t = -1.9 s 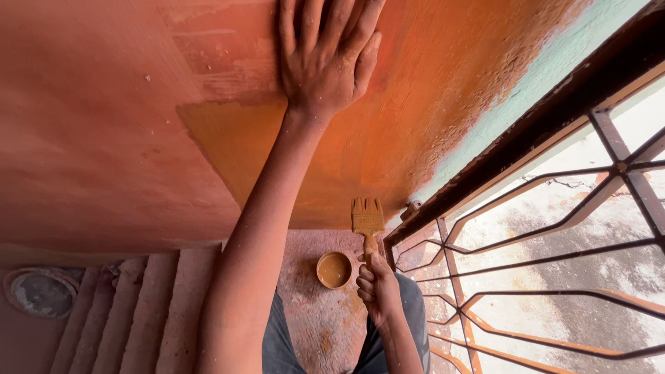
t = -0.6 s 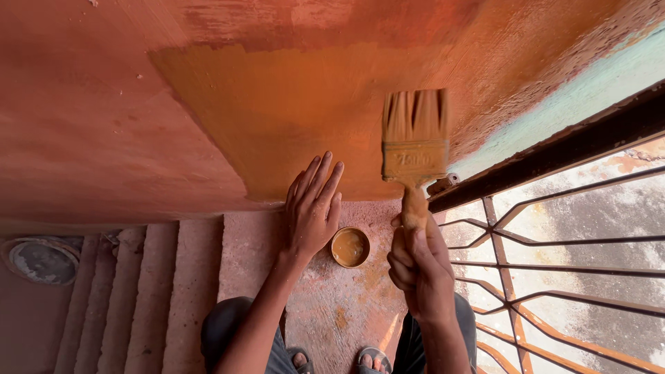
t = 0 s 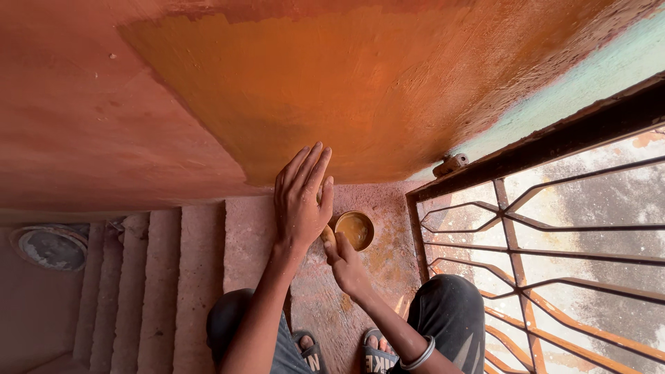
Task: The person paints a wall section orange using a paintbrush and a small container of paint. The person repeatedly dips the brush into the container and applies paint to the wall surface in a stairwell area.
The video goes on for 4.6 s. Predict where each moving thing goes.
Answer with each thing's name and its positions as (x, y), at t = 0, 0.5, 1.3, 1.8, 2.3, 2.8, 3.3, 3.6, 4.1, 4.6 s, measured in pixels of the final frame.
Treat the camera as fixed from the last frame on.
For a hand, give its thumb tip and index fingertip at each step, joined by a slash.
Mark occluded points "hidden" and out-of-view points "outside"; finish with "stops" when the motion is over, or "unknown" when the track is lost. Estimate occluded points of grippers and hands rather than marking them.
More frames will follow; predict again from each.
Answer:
wide paintbrush coated in orange paint: (326, 234) (439, 193) (422, 196) (372, 191) (333, 197) (391, 192) (417, 200) (354, 197) (401, 201) (406, 207)
left hand: (326, 178)/(324, 150) (321, 176)/(318, 152) (324, 173)/(318, 149) (321, 174)/(316, 151) (323, 177)/(318, 153) (311, 174)/(305, 151) (310, 166)/(304, 146) (323, 167)/(318, 147) (334, 170)/(328, 151) (330, 174)/(324, 155)
right hand: (330, 239)/(328, 238) (428, 225)/(433, 224) (408, 220)/(407, 221) (374, 223)/(377, 217) (344, 225)/(349, 212) (379, 222)/(383, 216) (402, 224)/(403, 223) (359, 229)/(362, 221) (390, 227)/(392, 224) (392, 224)/(396, 225)

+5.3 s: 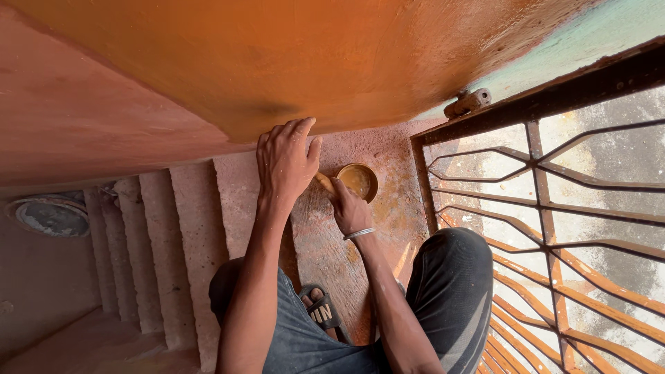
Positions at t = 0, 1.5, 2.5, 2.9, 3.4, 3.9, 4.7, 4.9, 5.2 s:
wide paintbrush coated in orange paint: (321, 182) (368, 149) (316, 156) (381, 136) (419, 144) (392, 139) (424, 134) (449, 134) (313, 156)
left hand: (315, 139)/(308, 119) (301, 129)/(291, 109) (284, 121)/(280, 103) (265, 122)/(253, 103) (253, 114)/(248, 102) (307, 119)/(301, 99) (295, 109)/(291, 93) stops
right hand: (329, 192)/(335, 179) (359, 183)/(363, 176) (334, 189)/(337, 173) (371, 175)/(376, 164) (397, 172)/(404, 166) (389, 176)/(394, 166) (412, 170)/(427, 147) (426, 167)/(447, 146) (343, 191)/(349, 163)

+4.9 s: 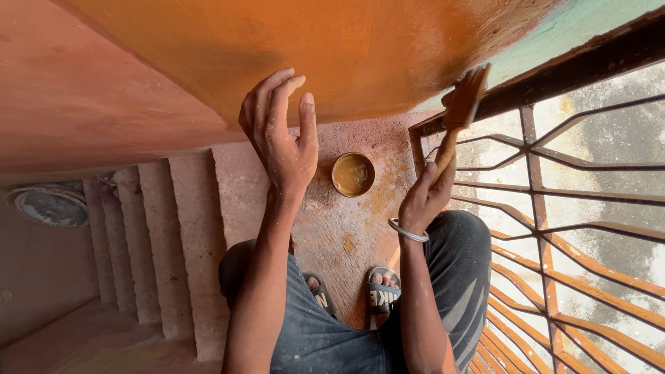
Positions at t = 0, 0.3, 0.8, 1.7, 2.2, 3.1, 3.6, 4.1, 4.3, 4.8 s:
wide paintbrush coated in orange paint: (456, 124) (317, 144) (406, 112) (274, 138) (374, 130) (300, 122) (347, 117) (255, 138) (336, 117) (260, 142)
left hand: (306, 94)/(300, 77) (303, 93)/(299, 76) (297, 95)/(290, 78) (184, 104)/(188, 87) (188, 102)/(187, 82) (174, 96)/(181, 76) (152, 92)/(160, 71) (172, 90)/(182, 73) (180, 91)/(190, 75) (185, 92)/(192, 77)
right hand: (432, 157)/(454, 136) (346, 181)/(353, 152) (394, 158)/(414, 133) (297, 188)/(305, 160) (358, 165)/(374, 148) (304, 167)/(317, 144) (339, 160)/(349, 142) (276, 182)/(283, 157) (334, 156)/(344, 140) (279, 179)/(287, 157)

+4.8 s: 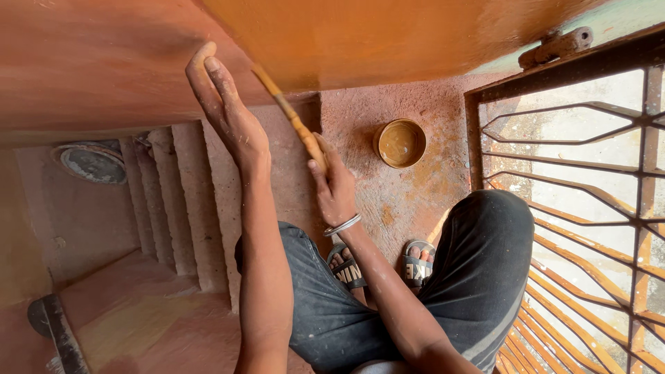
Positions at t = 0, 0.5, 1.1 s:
wide paintbrush coated in orange paint: (293, 117) (451, 112) (452, 99)
left hand: (208, 66)/(216, 44) (215, 62)/(219, 39) (288, 71)/(284, 54)
right hand: (313, 160)/(322, 134) (423, 143)/(439, 133) (441, 139)/(458, 121)

